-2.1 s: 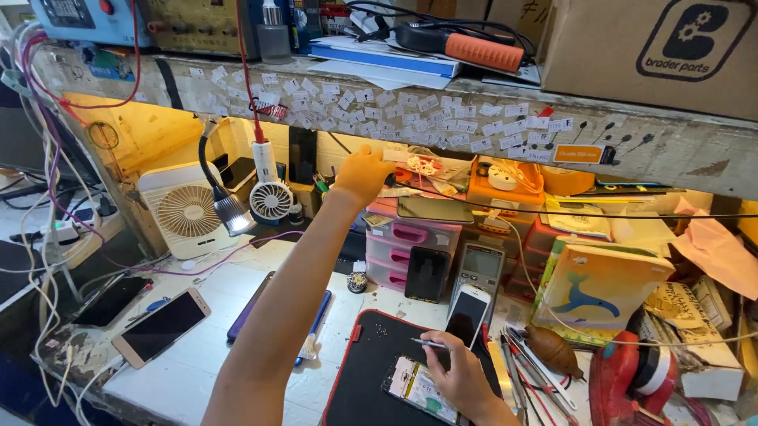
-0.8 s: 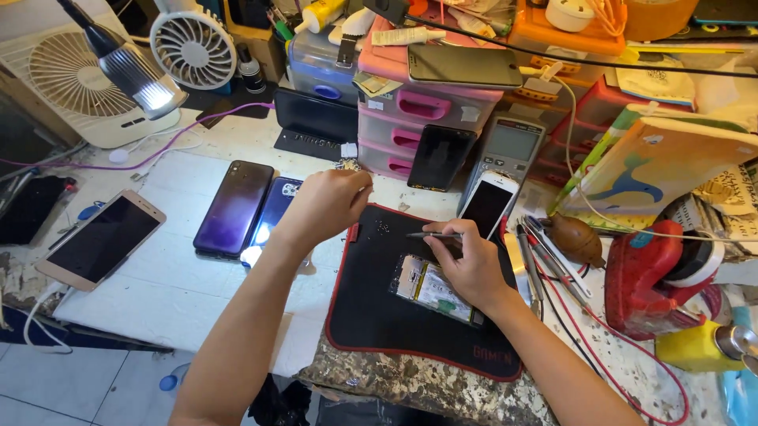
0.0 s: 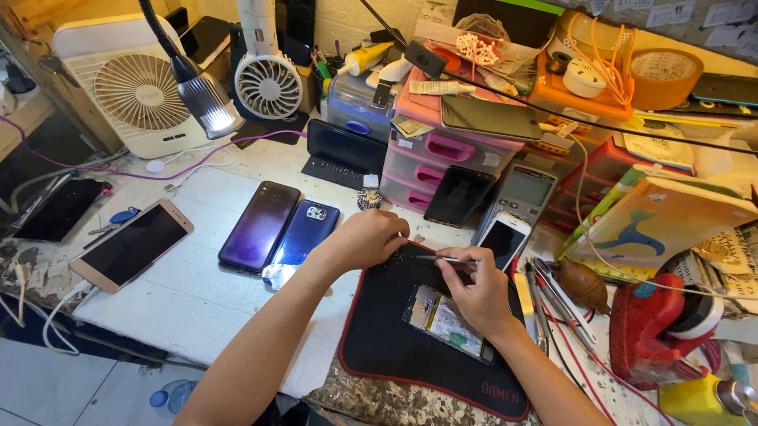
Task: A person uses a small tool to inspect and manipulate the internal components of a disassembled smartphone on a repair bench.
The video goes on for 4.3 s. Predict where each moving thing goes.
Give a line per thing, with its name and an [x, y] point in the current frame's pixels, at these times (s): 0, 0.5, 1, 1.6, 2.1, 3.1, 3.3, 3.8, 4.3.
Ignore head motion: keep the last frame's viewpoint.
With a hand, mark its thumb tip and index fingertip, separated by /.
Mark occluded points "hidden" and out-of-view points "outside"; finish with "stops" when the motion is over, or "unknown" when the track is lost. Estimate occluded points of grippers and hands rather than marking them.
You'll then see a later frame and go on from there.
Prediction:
small silver precision screwdriver: [450, 259] [470, 259] [472, 262] [486, 270] [473, 259] [474, 262] [472, 263] [484, 266] [466, 275]
left hand: [404, 241]/[405, 238] [432, 261]/[431, 248] [431, 254]/[428, 252] [440, 263]/[440, 260] [427, 260]/[426, 261] [431, 267]/[430, 267] [432, 269]/[432, 267] [427, 247]/[430, 234] [425, 233]/[426, 228]
right hand: [442, 260]/[460, 259] [465, 264]/[488, 261] [463, 266]/[487, 262] [475, 267]/[496, 266] [458, 254]/[466, 268] [458, 259]/[485, 239] [459, 260]/[485, 240] [470, 267]/[494, 245] [450, 274]/[460, 257]

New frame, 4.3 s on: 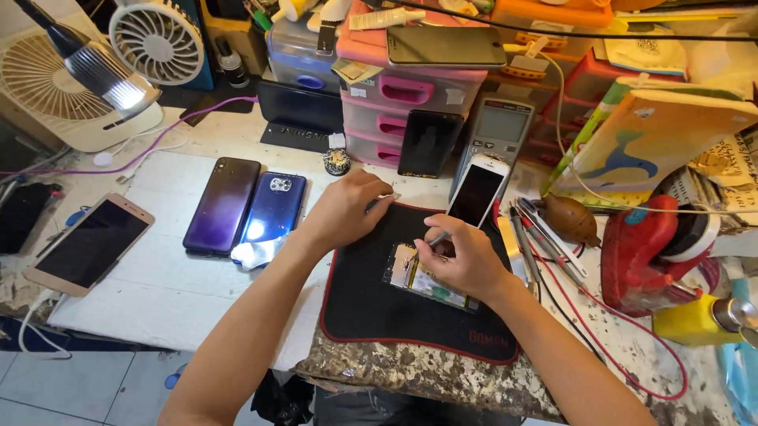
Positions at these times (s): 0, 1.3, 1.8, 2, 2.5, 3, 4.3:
small silver precision screwdriver: [436, 240] [431, 241] [422, 248] [420, 246] [398, 237] [400, 239] [425, 217]
left hand: [389, 201]/[391, 196] [395, 208]/[394, 207] [392, 208]/[393, 206] [394, 209]/[394, 207] [382, 199]/[381, 199] [372, 220]/[376, 220] [399, 226]/[396, 230]
right hand: [419, 241]/[426, 223] [418, 246]/[423, 223] [410, 255]/[413, 230] [408, 253]/[409, 228] [389, 256]/[384, 230] [395, 254]/[390, 231] [416, 224]/[424, 207]

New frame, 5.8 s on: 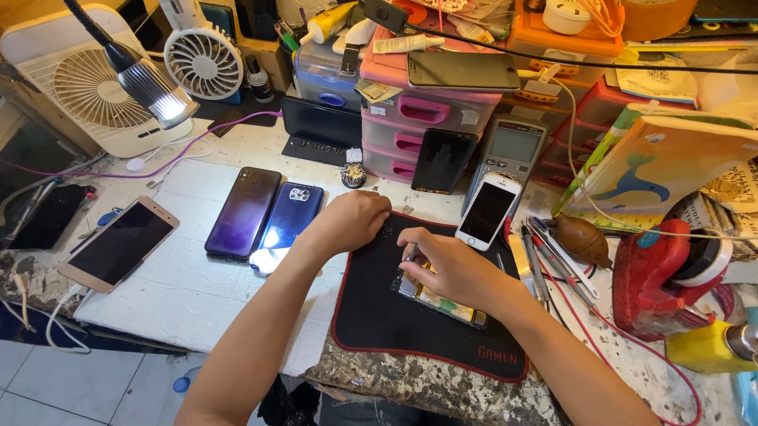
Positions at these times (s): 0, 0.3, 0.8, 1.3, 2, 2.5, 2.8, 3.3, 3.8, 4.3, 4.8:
small silver precision screwdriver: [411, 254] [409, 252] [408, 258] [408, 258] [405, 261] [404, 265] [404, 262] [414, 233] [411, 235] [417, 227] [425, 222]
left hand: [383, 213]/[381, 219] [384, 214]/[383, 218] [384, 215]/[385, 219] [381, 222]/[383, 222] [380, 227]/[382, 227] [379, 236]/[383, 234] [380, 236]/[383, 234] [377, 231]/[384, 234] [376, 229]/[383, 231] [387, 228]/[392, 222] [392, 222]/[397, 217]
right hand: [406, 270]/[400, 247] [403, 271]/[395, 247] [396, 270]/[401, 247] [400, 271]/[395, 246] [396, 277]/[392, 242] [399, 273]/[389, 252] [400, 272]/[390, 253] [409, 240]/[413, 228] [407, 241]/[410, 232] [415, 233]/[428, 226] [421, 225]/[434, 219]

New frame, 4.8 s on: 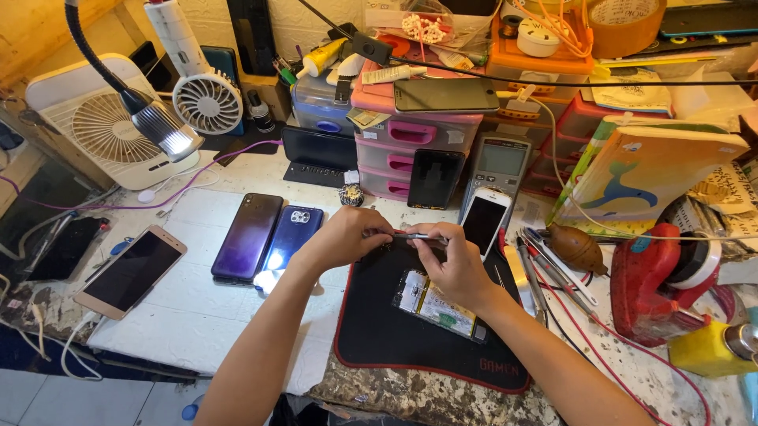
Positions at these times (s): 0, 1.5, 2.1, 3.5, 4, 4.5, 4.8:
small silver precision screwdriver: [418, 237] [422, 235] [440, 228] [412, 266] stops
left hand: [387, 239]/[393, 234] [392, 245]/[396, 244] [395, 226]/[400, 223] [381, 214]/[381, 207] [381, 220]/[381, 214] stops
right hand: [414, 240]/[427, 233] [417, 241]/[427, 227] [431, 232]/[456, 222] [407, 275]/[402, 258] [404, 278]/[396, 258] stops

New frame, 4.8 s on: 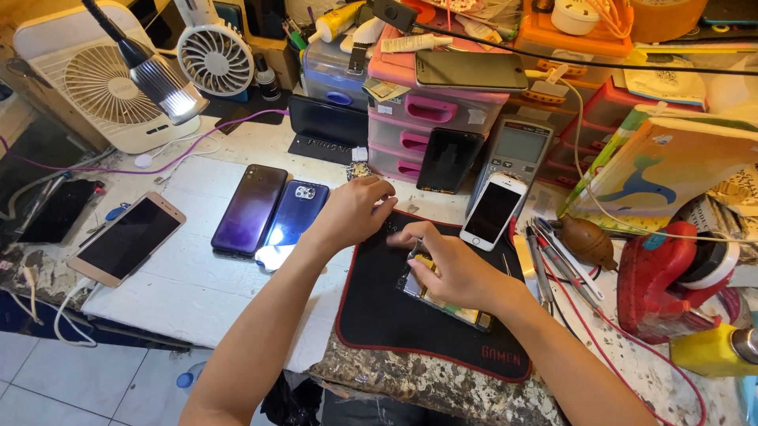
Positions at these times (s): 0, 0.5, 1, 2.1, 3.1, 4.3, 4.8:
small silver precision screwdriver: [416, 248] [417, 251] [407, 256] [443, 223] [460, 214] stops
left hand: [392, 202]/[393, 196] [375, 210]/[376, 212] [381, 224]/[383, 221] [385, 223]/[380, 219] [410, 228]/[409, 232] [417, 234]/[420, 229] [415, 232]/[417, 227]
right hand: [409, 266]/[403, 240] [406, 260]/[413, 241] [401, 267]/[400, 249] [429, 228]/[445, 209] [441, 219]/[468, 197] stops

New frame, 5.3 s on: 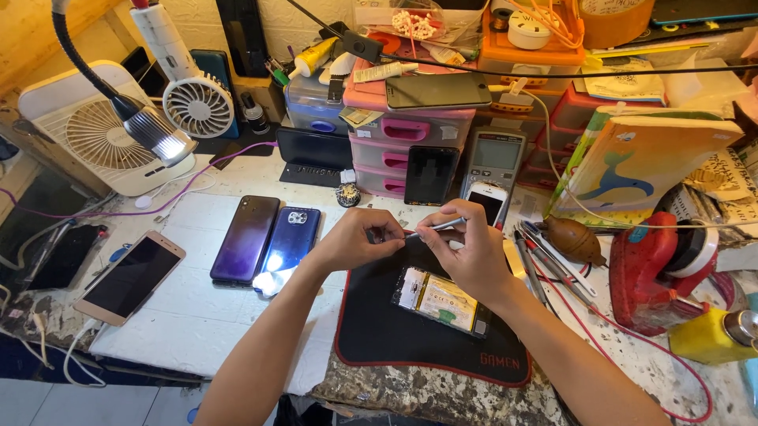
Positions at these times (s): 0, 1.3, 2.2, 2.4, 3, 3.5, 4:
small silver precision screwdriver: [439, 226] [402, 276] [392, 286] [396, 282] [401, 275] [392, 281] [416, 248]
left hand: [402, 246]/[404, 242] [368, 226]/[378, 211] [370, 225]/[377, 217] [371, 227]/[378, 223] [371, 248]/[375, 245] [374, 248]/[378, 245] [385, 248]/[382, 247]
right hand: [423, 235]/[444, 211] [395, 287]/[393, 268] [391, 298]/[377, 279] [383, 297]/[389, 267] [392, 288]/[391, 267] [391, 295]/[385, 279] [405, 259]/[406, 237]

